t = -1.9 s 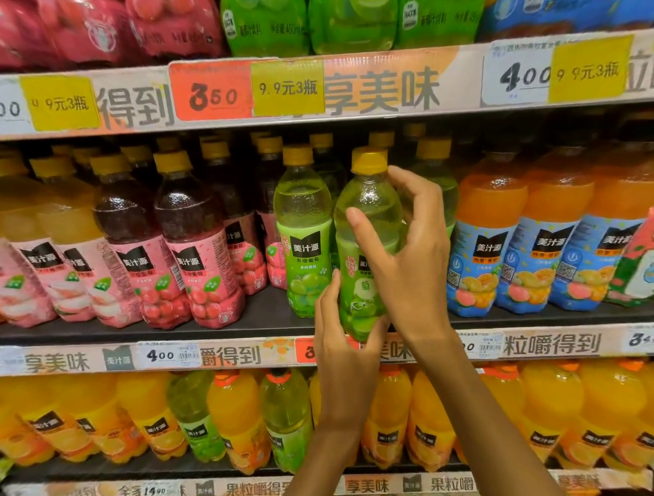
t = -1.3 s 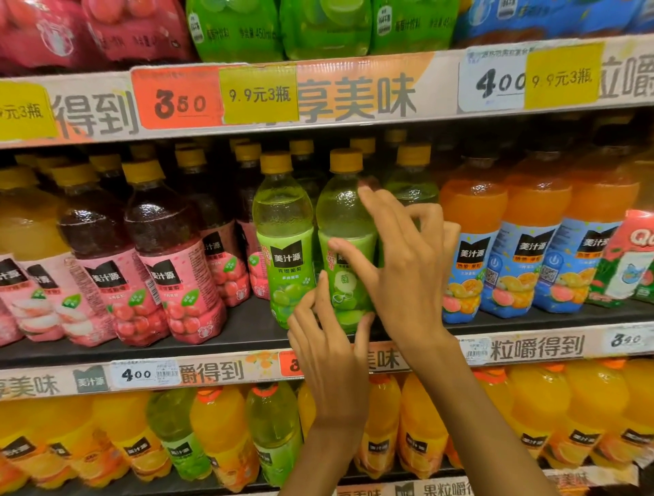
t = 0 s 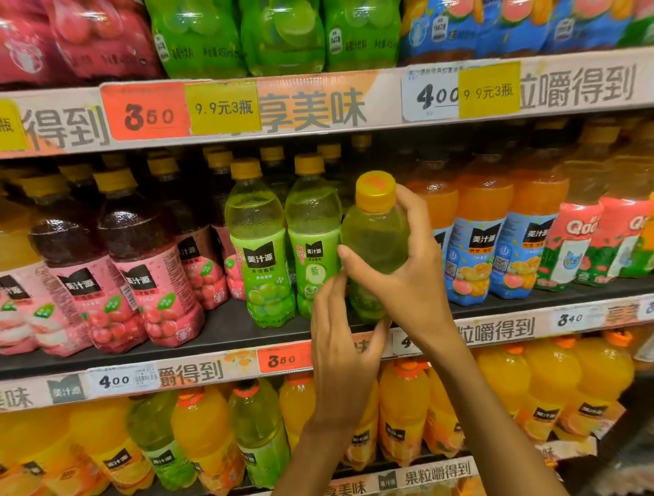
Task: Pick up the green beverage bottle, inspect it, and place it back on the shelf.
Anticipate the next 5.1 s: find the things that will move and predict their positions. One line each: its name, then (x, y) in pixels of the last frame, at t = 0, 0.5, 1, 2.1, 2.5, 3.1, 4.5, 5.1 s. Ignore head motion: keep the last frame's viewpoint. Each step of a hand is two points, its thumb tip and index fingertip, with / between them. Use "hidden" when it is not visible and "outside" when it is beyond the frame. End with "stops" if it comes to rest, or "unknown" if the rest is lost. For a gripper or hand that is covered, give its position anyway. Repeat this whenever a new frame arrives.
green juice bottle with yellow cap: (374, 248) (371, 294) (323, 411) (539, 397) (529, 418) (513, 451) (517, 355) (499, 301)
left hand: (385, 312)/(349, 265) (388, 359)/(380, 305) (318, 410)/(357, 380) (448, 342)/(537, 376) unknown
right hand: (340, 244)/(380, 182) (400, 195)/(373, 190) (359, 247)/(330, 263) (463, 233)/(420, 263) unknown

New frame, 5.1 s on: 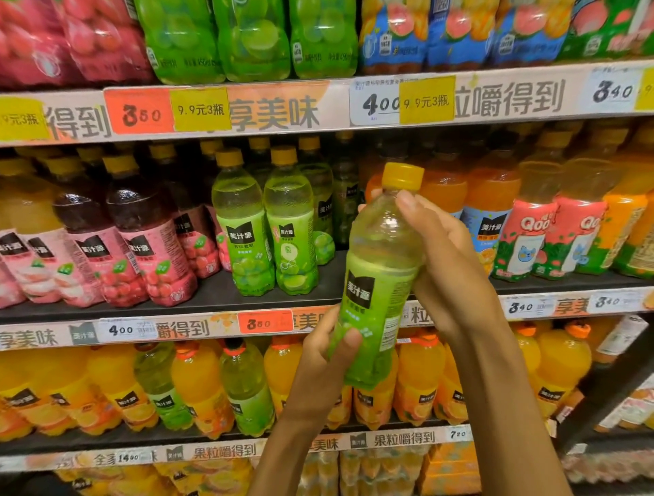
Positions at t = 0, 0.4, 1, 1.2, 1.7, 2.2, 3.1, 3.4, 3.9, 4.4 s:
green juice bottle with yellow cap: (380, 274) (385, 290) (386, 289) (380, 278) (371, 304) (374, 321) (373, 264) (367, 284) (381, 281) (375, 306)
left hand: (371, 324)/(375, 299) (358, 307)/(384, 311) (369, 306)/(400, 316) (374, 316)/(391, 315) (355, 333)/(411, 343) (374, 312)/(439, 342) (409, 352)/(357, 283) (374, 315)/(344, 273) (402, 359)/(363, 294) (382, 357)/(388, 328)
right hand: (391, 200)/(369, 201) (395, 199)/(373, 207) (394, 185)/(358, 201) (385, 178)/(364, 195) (366, 195)/(334, 221) (359, 223)/(332, 255) (345, 247)/(360, 199) (334, 315)/(341, 237) (353, 243)/(353, 223) (368, 223)/(348, 219)

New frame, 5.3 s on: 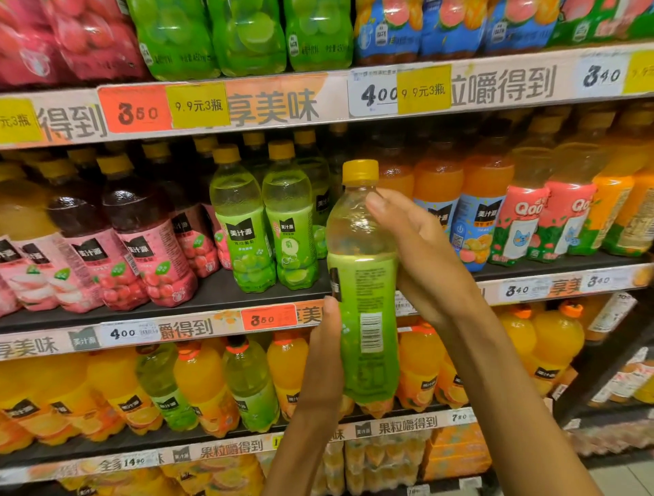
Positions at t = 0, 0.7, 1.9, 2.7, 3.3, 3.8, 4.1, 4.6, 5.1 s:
green juice bottle with yellow cap: (364, 283) (369, 289) (373, 311) (373, 271) (379, 270) (375, 266) (378, 240) (352, 227) (341, 215)
left hand: (340, 293)/(390, 307) (336, 297)/(398, 321) (378, 335)/(406, 312) (393, 347)/(379, 289) (396, 354)/(381, 288) (369, 313)/(388, 302) (387, 295)/(368, 263) (364, 284)/(336, 258) (358, 276)/(325, 254)
right hand: (361, 200)/(343, 197) (377, 201)/(346, 203) (358, 219)/(332, 247) (367, 261)/(354, 204) (373, 235)/(349, 202) (373, 190)/(356, 184) (375, 183)/(369, 173) (333, 200)/(343, 180) (342, 224)/(363, 177)

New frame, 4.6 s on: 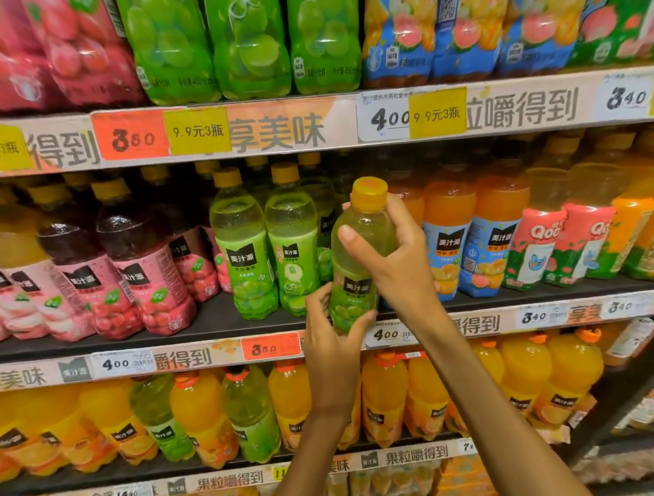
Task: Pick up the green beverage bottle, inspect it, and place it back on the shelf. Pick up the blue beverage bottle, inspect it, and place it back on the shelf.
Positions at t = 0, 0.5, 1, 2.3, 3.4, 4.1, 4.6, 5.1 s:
green juice bottle with yellow cap: (361, 258) (348, 244) (346, 235) stops
blue-label orange juice bottle: (409, 205) (409, 205) (409, 205) (437, 256) (410, 332) (406, 333) (415, 340) (420, 362)
left hand: (372, 312)/(342, 286) (365, 302)/(329, 278) (364, 301)/(327, 261) (436, 320)/(386, 262) (383, 339)/(417, 334) (379, 337)/(415, 334) unknown
right hand: (340, 227)/(349, 205) (348, 251)/(371, 200) (349, 243)/(363, 197) (420, 230)/(435, 193) (414, 214)/(369, 225) (399, 216)/(378, 227) (407, 230)/(377, 253) (384, 253)/(378, 273)

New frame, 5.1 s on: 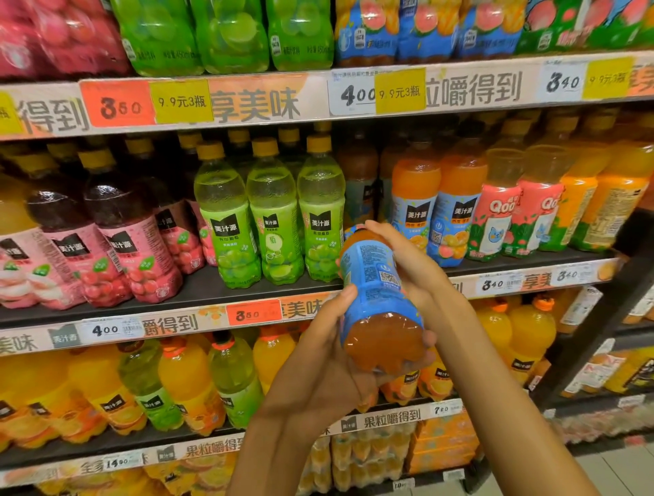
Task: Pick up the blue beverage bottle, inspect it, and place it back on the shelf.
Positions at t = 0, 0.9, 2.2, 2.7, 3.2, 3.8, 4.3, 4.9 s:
blue-label orange juice bottle: (377, 301) (384, 252) (381, 263) (387, 266) (382, 269) (386, 262) (386, 242) (379, 220)
left hand: (377, 286)/(408, 300) (397, 325)/(374, 279) (375, 302)/(380, 287) (355, 286)/(385, 284) (369, 287)/(388, 285) (371, 278)/(402, 282) (397, 295)/(398, 268) (387, 278)/(356, 239)
right hand: (356, 222)/(351, 241) (387, 209)/(369, 176) (385, 187)/(369, 189) (392, 178)/(367, 182) (383, 184)/(355, 192) (392, 171)/(362, 177) (391, 163)/(368, 169) (385, 179)/(383, 163)

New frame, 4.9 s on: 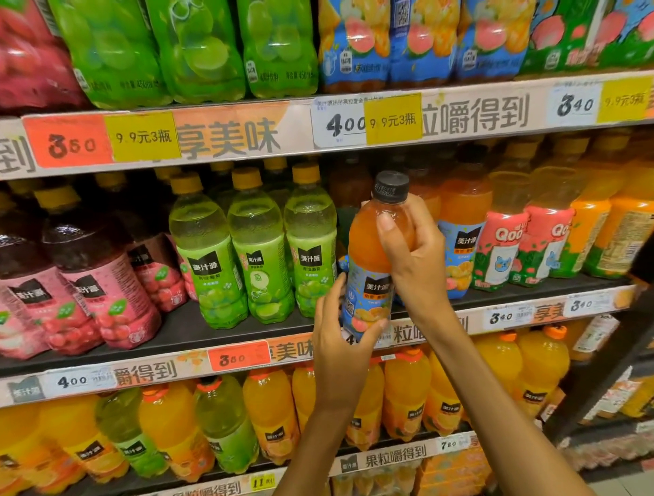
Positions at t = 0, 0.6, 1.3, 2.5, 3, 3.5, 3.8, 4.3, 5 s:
blue-label orange juice bottle: (375, 256) (366, 250) (361, 235) stops
blue-label orange juice bottle: (423, 202) (423, 202) (423, 202) (437, 265) (403, 314) (473, 315) (508, 315) (531, 328) (509, 358)
left hand: (385, 317)/(350, 274) (381, 305)/(341, 278) (371, 302)/(347, 270) (448, 336)/(418, 282) (394, 357)/(406, 333) (436, 324)/(477, 333) (479, 310)/(491, 321) (501, 330)/(523, 336) (526, 341)/(560, 328)
right hand: (379, 215)/(377, 194) (375, 226)/(387, 189) (365, 222)/(381, 196) (432, 198)/(435, 171) (414, 204)/(394, 216) (480, 193)/(434, 215) (508, 201)/(469, 224) (487, 211)/(479, 231) (431, 254)/(419, 278)

